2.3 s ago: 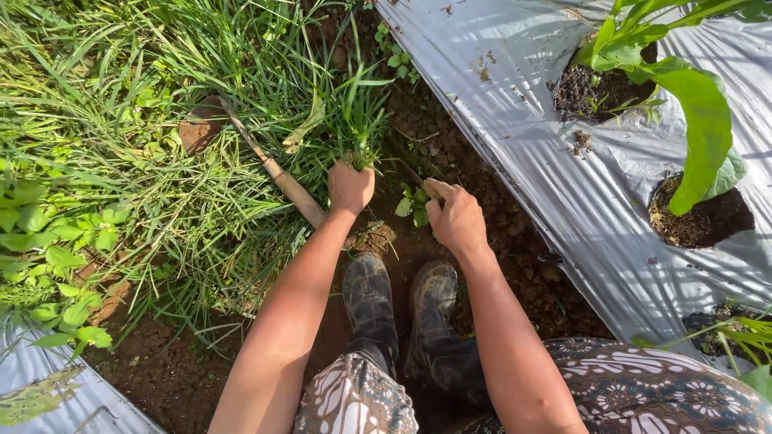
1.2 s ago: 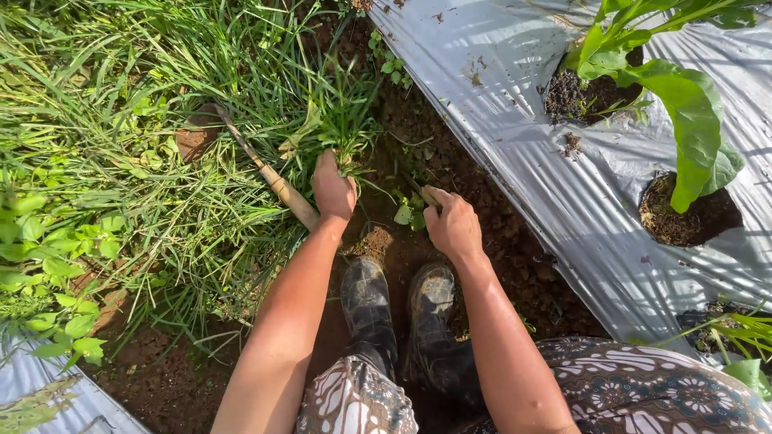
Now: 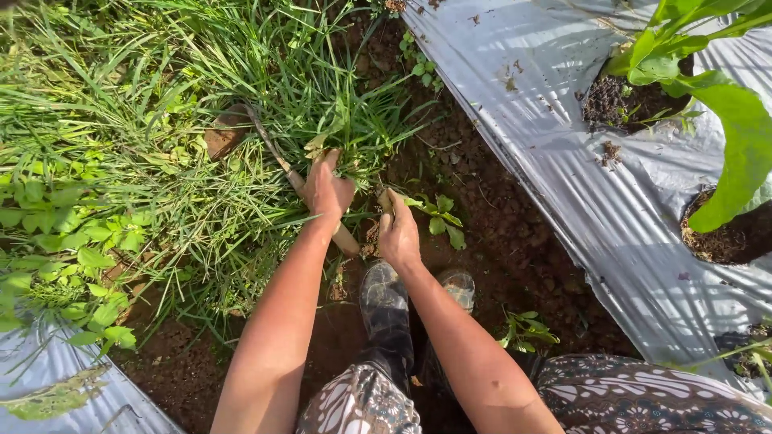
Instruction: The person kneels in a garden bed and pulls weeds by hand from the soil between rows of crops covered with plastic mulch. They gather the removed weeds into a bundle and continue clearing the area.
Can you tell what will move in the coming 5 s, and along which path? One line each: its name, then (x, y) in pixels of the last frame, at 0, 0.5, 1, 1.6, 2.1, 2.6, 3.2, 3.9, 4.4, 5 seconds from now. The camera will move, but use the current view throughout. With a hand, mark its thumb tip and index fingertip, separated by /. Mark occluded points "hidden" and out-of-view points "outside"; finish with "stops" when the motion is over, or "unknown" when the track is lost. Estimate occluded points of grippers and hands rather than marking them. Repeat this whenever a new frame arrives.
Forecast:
small wooden-handled weeding knife: (385, 197) (382, 198) (390, 198) (394, 190) (390, 193) (384, 187) (382, 184) (384, 182) (383, 180) (390, 194)
bunch of grassy weeds: (341, 137) (367, 140) (357, 134) (354, 148) (348, 147) (348, 146) (347, 146) (348, 147) (346, 145) (347, 152)
left hand: (327, 150)/(323, 152) (362, 171)/(364, 152) (356, 172)/(347, 156) (338, 159)/(329, 155) (343, 180)/(338, 167) (341, 176)/(336, 164) (342, 176)/(335, 162) (342, 180)/(332, 165) (342, 180)/(331, 164) (327, 174)/(327, 160)
right hand: (389, 217)/(389, 191) (383, 229)/(381, 195) (396, 221)/(392, 195) (395, 206)/(390, 185) (394, 213)/(389, 188) (394, 207)/(384, 187) (393, 203)/(382, 183) (395, 196)/(382, 179) (390, 195)/(381, 177) (392, 208)/(388, 191)

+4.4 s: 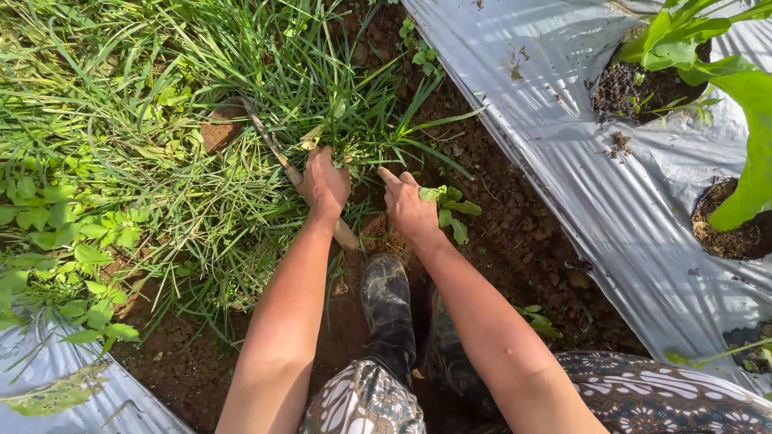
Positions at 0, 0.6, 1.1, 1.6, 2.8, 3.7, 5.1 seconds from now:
small wooden-handled weeding knife: (382, 174) (390, 188) (392, 190) (392, 191) (380, 190) stops
bunch of grassy weeds: (345, 139) (345, 146) (351, 150) (331, 144) (329, 140) (336, 138) (345, 132)
left hand: (341, 174)/(330, 158) (325, 168)/(325, 154) (343, 194)/(348, 174) (328, 182)/(320, 161) (337, 161)/(328, 162) (326, 157)/(316, 146) (335, 157)/(338, 154)
right hand: (389, 189)/(380, 171) (392, 203)/(388, 186) (396, 208)/(389, 189) (398, 208)/(393, 182) (388, 199)/(385, 183) (386, 197)/(383, 176) (382, 198)/(382, 178)

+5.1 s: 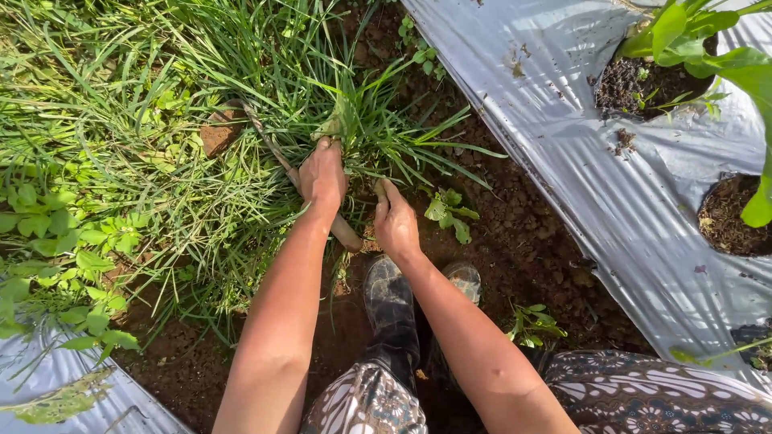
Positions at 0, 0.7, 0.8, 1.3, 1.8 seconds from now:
bunch of grassy weeds: (344, 131) (341, 132) (342, 134) (343, 133) (326, 134)
left hand: (334, 158)/(336, 154) (328, 170)/(331, 165) (331, 170)/(336, 167) (330, 173)/(335, 160) (322, 166)/(316, 141)

